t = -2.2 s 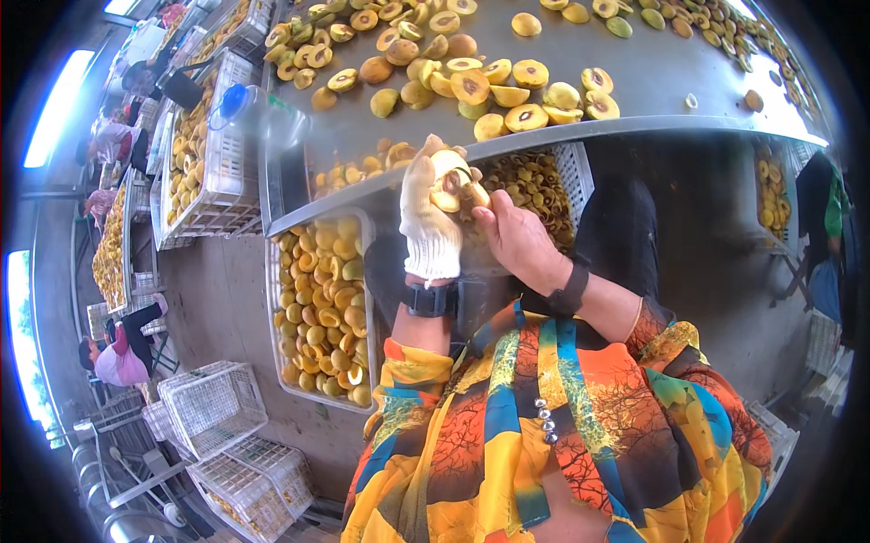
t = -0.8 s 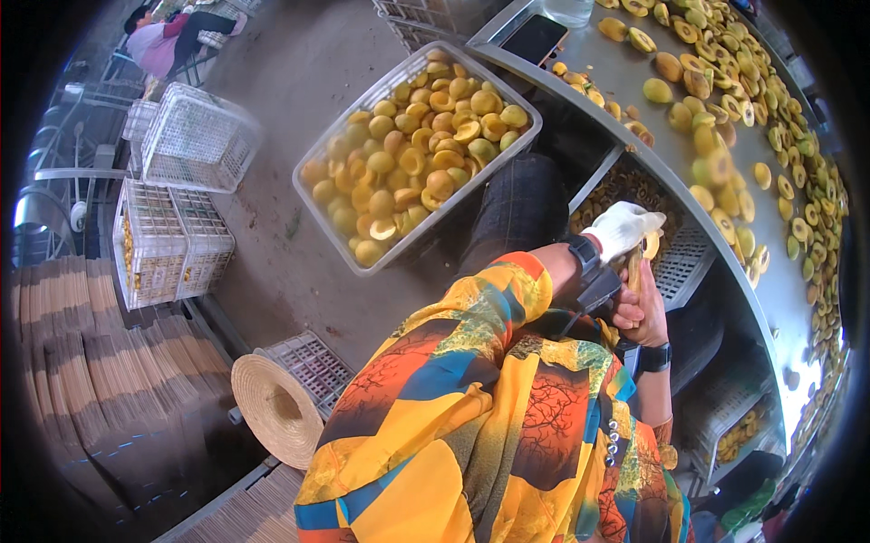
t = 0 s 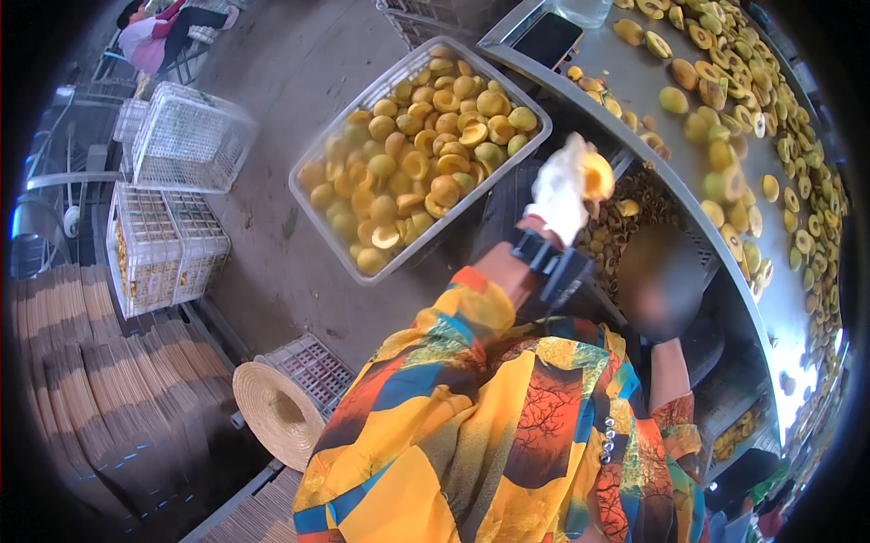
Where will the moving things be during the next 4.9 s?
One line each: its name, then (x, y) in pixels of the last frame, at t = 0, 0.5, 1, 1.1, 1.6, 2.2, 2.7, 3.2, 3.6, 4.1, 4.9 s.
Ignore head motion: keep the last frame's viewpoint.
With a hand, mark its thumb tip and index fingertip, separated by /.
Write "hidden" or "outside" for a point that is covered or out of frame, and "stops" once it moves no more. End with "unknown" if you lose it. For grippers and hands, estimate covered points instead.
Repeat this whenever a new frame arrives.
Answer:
pitting knife with wooden handle: hidden hidden (597, 275) (607, 283) (654, 283) (730, 245) (688, 245) (671, 250) (680, 265) (682, 259) (658, 256)
yellow peach half: (731, 183) (731, 183) (731, 183) (731, 183) (732, 161) (728, 241) (706, 237) (683, 237) (668, 215) (675, 232) (675, 246)
left hand: (567, 141)/(583, 156) (397, 83)/(379, 74) (455, 55)/(446, 38) (555, 60)/(555, 38) (724, 182)/(731, 168) (734, 208)/(731, 198) (710, 202)/(706, 202) (698, 199)/(691, 207) (678, 166)/(679, 177) (686, 186)/(683, 200) (698, 209)/(686, 227)
right hand: (638, 268)/(633, 269) (601, 287)/(609, 286) (594, 291)/(609, 286) (600, 298)/(616, 291) (643, 295)/(657, 296) (720, 245)/(715, 236) (680, 262)/(678, 274) (663, 265)/(666, 275) (675, 269)/(663, 283) (683, 274)/(666, 281) (658, 267)/(648, 277)

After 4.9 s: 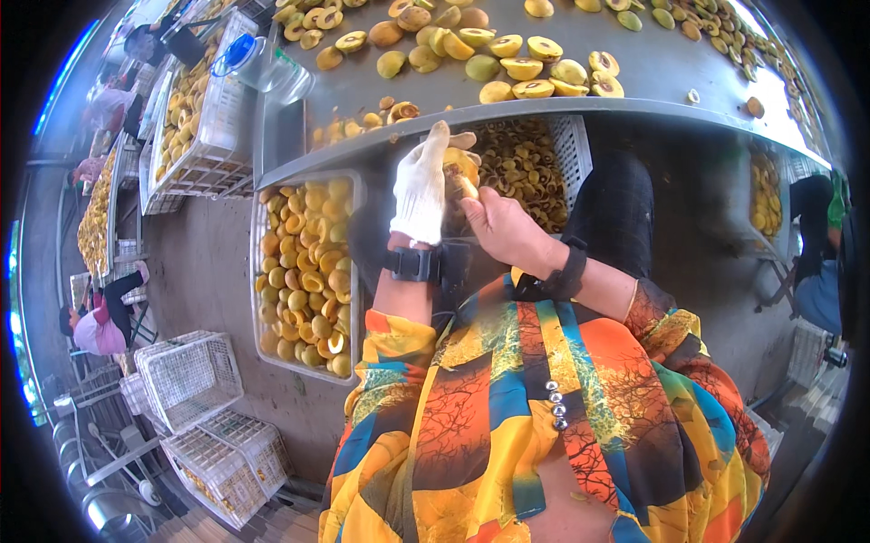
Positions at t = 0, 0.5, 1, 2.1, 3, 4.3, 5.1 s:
pitting knife with wooden handle: (465, 187) (468, 195) (480, 184) (481, 207) (448, 137) (467, 195) (491, 202)
yellow peach half: (458, 170) (466, 162) (420, 183) hidden hidden hidden hidden
greenish-yellow peach half: (391, 64) (391, 64) (391, 64) (391, 64) (409, 133) (453, 165) hidden
left hand: (438, 126)/(466, 140) (446, 138)/(459, 144) (376, 176)/(398, 171) (245, 159)/(237, 159) (370, 111)/(405, 107) (428, 137)/(463, 141) (298, 209)/(278, 209)
right hand: (467, 198)/(482, 207) (468, 194)/(468, 220) (489, 172)/(480, 204) (470, 223)/(488, 231) (454, 154)/(475, 158) (478, 188)/(478, 223) (492, 202)/(505, 222)

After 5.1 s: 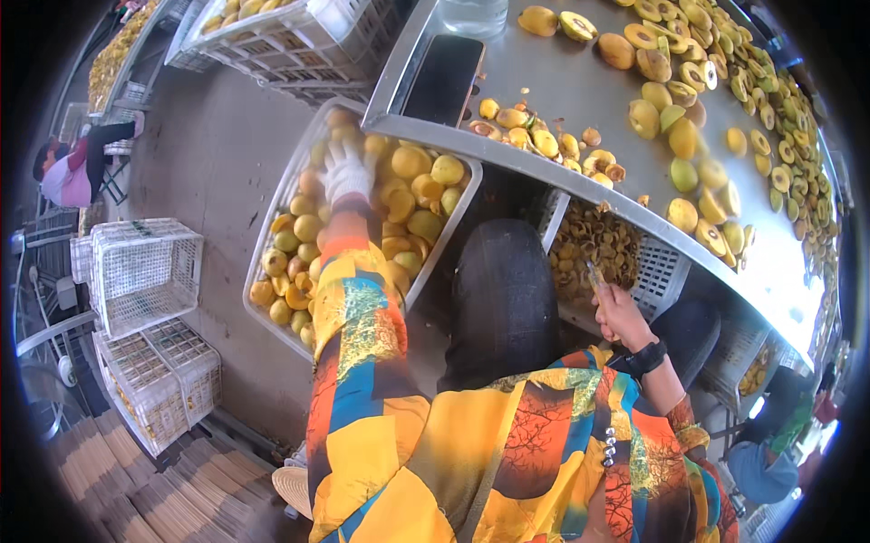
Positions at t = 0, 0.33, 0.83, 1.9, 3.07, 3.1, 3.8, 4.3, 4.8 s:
pitting knife with wooden handle: (597, 280) (591, 280) (603, 275) (648, 302) (663, 291) (662, 290) hidden hidden hidden
yellow peach half: (682, 214) (682, 214) (682, 214) hidden (677, 273) (674, 275) (655, 267) hidden hidden
left hand: (373, 151)/(346, 136) (434, 200)/(424, 192) (437, 191)/(429, 190) (671, 209)/(668, 188) (708, 234)/(686, 254) (708, 235)/(683, 257) (670, 243)/(664, 263) (526, 164)/(491, 172) (369, 166)/(350, 156)
right hand: (601, 283)/(596, 304) (592, 282)/(591, 302) (607, 286)/(601, 305) (638, 315)/(638, 320) (659, 305)/(659, 309) (657, 307)/(658, 310) (640, 299)/(623, 316) (630, 290)/(622, 308) (604, 299)/(606, 308)

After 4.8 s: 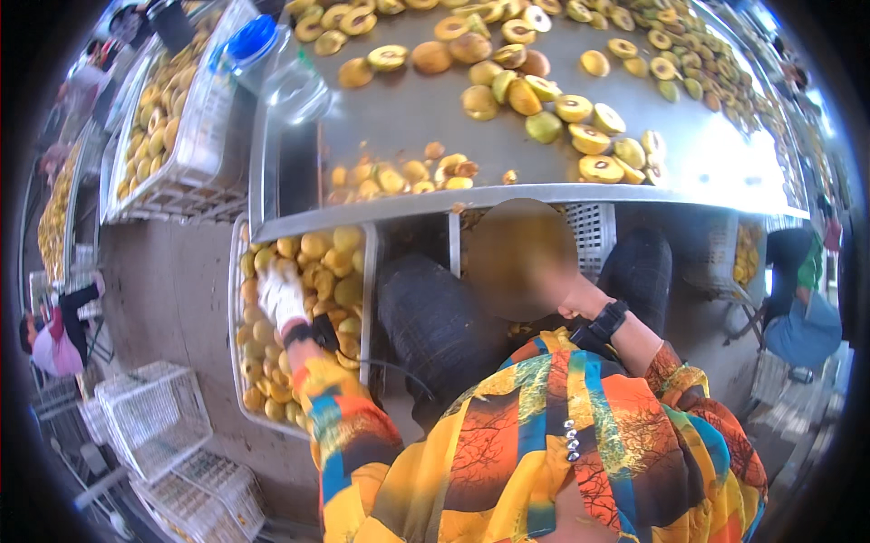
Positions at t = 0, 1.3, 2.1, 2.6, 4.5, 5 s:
pitting knife with wooden handle: hidden (627, 202) (570, 264) (553, 284) (534, 282) (533, 289)
yellow peach half: (572, 109) (592, 220) (549, 235) (549, 252) (395, 260) hidden
left hand: (283, 267)/(267, 266) (595, 253)/(613, 170) (552, 220)/(558, 205) (560, 226)/(565, 229) (355, 257)/(382, 240) (265, 232)/(243, 235)
right hand: (535, 283)/(545, 289) (613, 225)/(598, 196) (568, 288)/(575, 286) (559, 301)/(552, 308) (538, 294)/(542, 280) (539, 302)/(542, 291)

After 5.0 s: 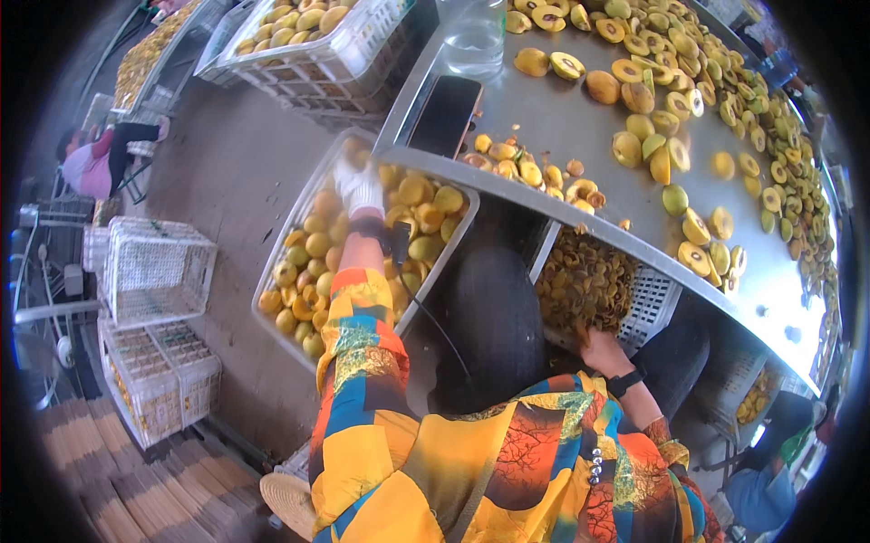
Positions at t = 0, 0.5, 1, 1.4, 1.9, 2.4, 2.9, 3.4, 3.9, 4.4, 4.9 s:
pitting knife with wooden handle: (582, 331) (579, 318) (584, 312) (632, 335) (633, 289) (612, 310) (598, 328) (590, 319) (582, 304) (595, 310) (665, 322)
yellow peach half: (627, 149) (627, 149) (627, 149) (627, 193) (621, 264) (616, 293) (597, 290) hidden hidden hidden hidden
left hand: (372, 156)/(348, 148) (361, 167)/(350, 162) (627, 139)/(614, 92) (641, 162)/(629, 139) (620, 229)/(625, 232) (628, 247)/(629, 273) (590, 244)/(613, 271) (379, 171)/(376, 169) (402, 165)/(393, 164) (590, 130)/(594, 101) (674, 194)/(659, 161)
right hand: (582, 345)/(588, 337) (581, 336)/(589, 327) (582, 331)/(595, 322) (624, 348)/(638, 347) (631, 309)/(633, 312) (614, 327)/(608, 332) (610, 316)/(591, 350) (592, 307)/(583, 333) (583, 303)/(575, 329) (586, 321)/(586, 335) (653, 332)/(655, 326)

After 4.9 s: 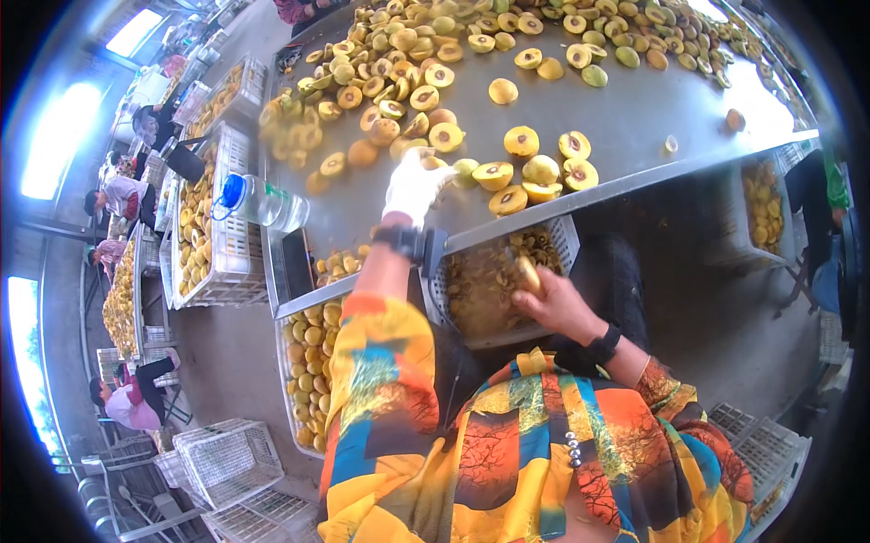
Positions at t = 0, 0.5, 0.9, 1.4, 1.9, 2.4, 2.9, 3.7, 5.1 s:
pitting knife with wooden handle: (529, 274) (480, 265) (463, 285) (446, 349) (453, 312) (453, 320) (448, 321) (438, 319) (467, 298)
yellow peach half: (434, 166) (455, 296) (452, 320) (428, 312) (431, 310) (436, 315) (435, 312) (429, 305) (409, 328)
left hand: (456, 173)/(434, 161) (407, 272)/(453, 260) (431, 293)/(450, 287) (393, 297)/(434, 292) (394, 301)/(417, 278) (412, 298)/(428, 284) (412, 308)/(422, 286) (411, 291)/(423, 286) (381, 314)/(403, 307)
right hand: (514, 295)/(528, 283) (461, 293)/(457, 271) (462, 311)/(464, 291) (446, 364)/(460, 349) (459, 330)/(478, 323) (456, 336)/(474, 333) (451, 334)/(466, 340) (440, 329)/(451, 345) (473, 288)/(471, 317)

